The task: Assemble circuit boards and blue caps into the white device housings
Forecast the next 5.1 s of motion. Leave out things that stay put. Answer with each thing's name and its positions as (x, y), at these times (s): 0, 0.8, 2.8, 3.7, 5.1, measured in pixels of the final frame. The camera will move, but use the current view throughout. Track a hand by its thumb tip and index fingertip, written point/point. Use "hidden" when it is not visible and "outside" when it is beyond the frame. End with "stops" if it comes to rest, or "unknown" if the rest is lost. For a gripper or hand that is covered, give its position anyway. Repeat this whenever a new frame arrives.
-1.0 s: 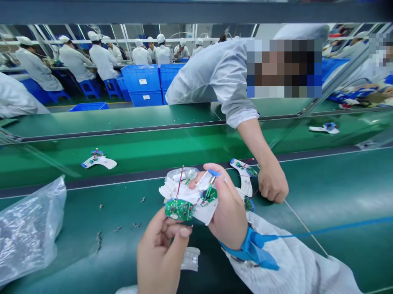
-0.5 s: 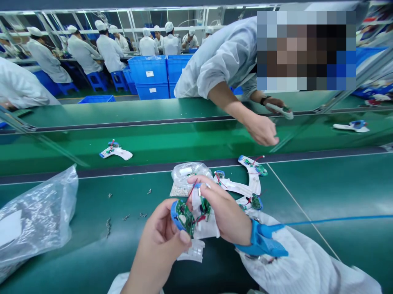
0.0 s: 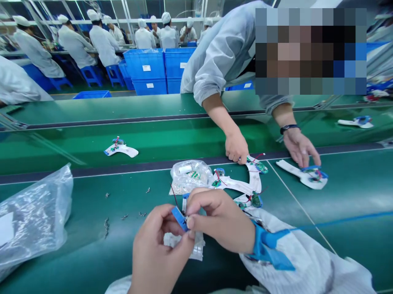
white device housing with circuit board and blue cap: (186, 219) (191, 224) (229, 140) stops
white device housing with circuit board and blue cap: (121, 149) (121, 149) (156, 146) outside (76, 286)
left hand: (191, 226)/(180, 215) (177, 211)/(174, 198) (168, 215)/(169, 203) outside/(73, 278) (96, 260)/(98, 254)
right hand: (182, 220)/(189, 227) (193, 197)/(194, 208) (164, 160)/(167, 157) (133, 218)/(130, 218) (118, 242)/(114, 249)

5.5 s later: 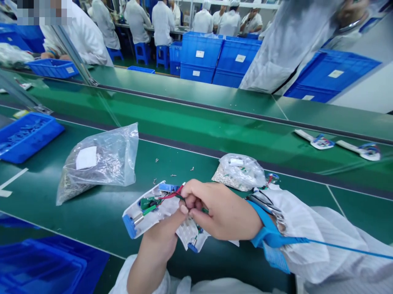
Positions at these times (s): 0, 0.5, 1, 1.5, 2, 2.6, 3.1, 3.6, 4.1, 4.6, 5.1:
white device housing with circuit board and blue cap: (161, 209) (179, 206) (185, 203) (189, 200) (186, 193) (203, 194) (204, 192) (200, 194) (202, 196) (221, 198) (246, 213)
left hand: (190, 204)/(185, 208) (211, 209)/(203, 211) (211, 204)/(206, 212) (209, 205)/(208, 218) (195, 182)/(206, 203) (207, 182)/(214, 186) (208, 180)/(218, 185) (192, 178)/(213, 183) (199, 184)/(215, 187) (234, 194)/(236, 213) (243, 216)/(236, 221)
right hand: (195, 208)/(186, 204) (209, 212)/(207, 207) (217, 206)/(208, 212) (216, 207)/(213, 220) (227, 202)/(231, 215) (224, 216)/(227, 230) (223, 212)/(224, 222) (229, 213)/(223, 217) (231, 223)/(217, 222) (260, 188)/(233, 176) (248, 176)/(224, 171)

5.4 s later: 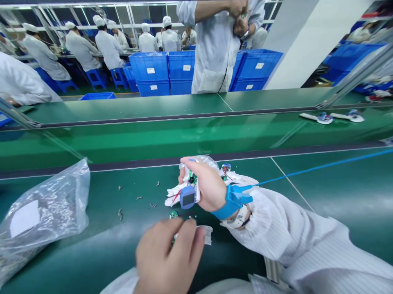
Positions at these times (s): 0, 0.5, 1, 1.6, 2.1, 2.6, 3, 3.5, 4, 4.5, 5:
white device housing with circuit board and blue cap: (187, 186) (194, 191) (183, 211) (190, 210) (184, 200) (192, 218) (199, 227) (197, 228) (199, 220) (207, 133) (207, 133)
white device housing with circuit board and blue cap: (204, 234) (204, 234) (204, 234) (204, 234) (204, 234) hidden hidden hidden hidden (188, 241) (168, 243)
left hand: (188, 221)/(186, 220) (194, 207)/(183, 192) (189, 217)/(171, 202) (187, 233)/(186, 220) (179, 204)/(165, 195) (186, 216)/(178, 196) (190, 226)/(187, 200) (194, 232)/(189, 201) (205, 227)/(193, 203) (170, 244)/(163, 227) (160, 275)/(170, 274)
right hand: (185, 160)/(184, 162) (185, 171)/(181, 165) (179, 215)/(184, 222) (180, 213)/(183, 221) (192, 182)/(182, 188) (190, 207)/(207, 220) (194, 214)/(217, 222) (194, 216)/(223, 224) (196, 220)/(216, 230) (200, 192)/(197, 180) (189, 258)/(181, 246)

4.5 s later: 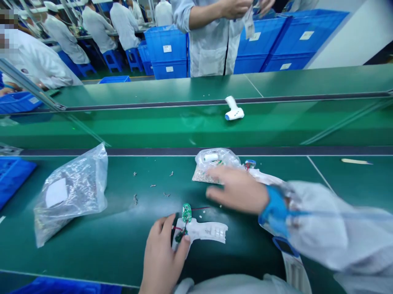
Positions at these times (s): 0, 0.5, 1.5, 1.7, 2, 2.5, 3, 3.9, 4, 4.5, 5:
white device housing with circuit board and blue cap: (198, 230) (177, 231) (110, 256) (119, 250) (149, 231) (173, 229) (184, 223) (198, 205) (200, 205) (201, 203) (193, 205)
left hand: (181, 232)/(174, 215) (171, 261)/(180, 259) (109, 245)/(121, 232) (121, 238)/(129, 227) (158, 223)/(158, 210) (203, 230)/(200, 229) (212, 223)/(205, 208) (203, 193)/(205, 198) (206, 193)/(208, 201) (210, 192)/(211, 206) (189, 191)/(202, 190)
right hand: (216, 187)/(213, 174) (200, 250)/(193, 236) (155, 211)/(156, 213) (167, 216)/(167, 220) (173, 224)/(168, 234) (203, 229)/(195, 234) (214, 227)/(214, 238) (224, 237)/(225, 249) (225, 238)/(226, 249) (223, 233)/(230, 247) (218, 228)/(210, 232)

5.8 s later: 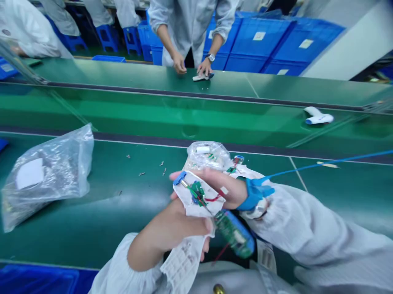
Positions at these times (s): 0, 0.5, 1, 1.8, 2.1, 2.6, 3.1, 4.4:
white device housing with circuit board and blue cap: (195, 208) (211, 172) (215, 177) (192, 204) (195, 200) (195, 201) (202, 195) (215, 220)
left hand: (218, 225)/(214, 228) (157, 190)/(159, 191) (180, 203)/(180, 178) (192, 199)/(186, 186) (196, 202)/(190, 191) (187, 182)/(187, 182) (187, 184)/(184, 178) (200, 212)/(202, 186)
right hand: (202, 169)/(180, 179) (242, 142)/(226, 135) unknown

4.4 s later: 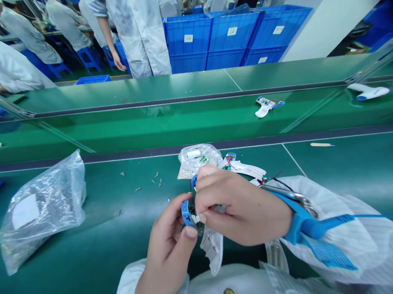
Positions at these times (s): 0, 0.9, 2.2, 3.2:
white device housing with circuit board and blue cap: (208, 229) (207, 219) (215, 110) (215, 110)
white device housing with circuit board and blue cap: (243, 167) (243, 167) (229, 165) (118, 266)
left hand: (191, 224)/(191, 197) (195, 215)/(186, 192) (199, 221)/(199, 209) (129, 244)/(137, 235)
right hand: (203, 207)/(212, 224) (202, 205)/(205, 217) (239, 169)/(243, 165) (147, 250)/(157, 247)

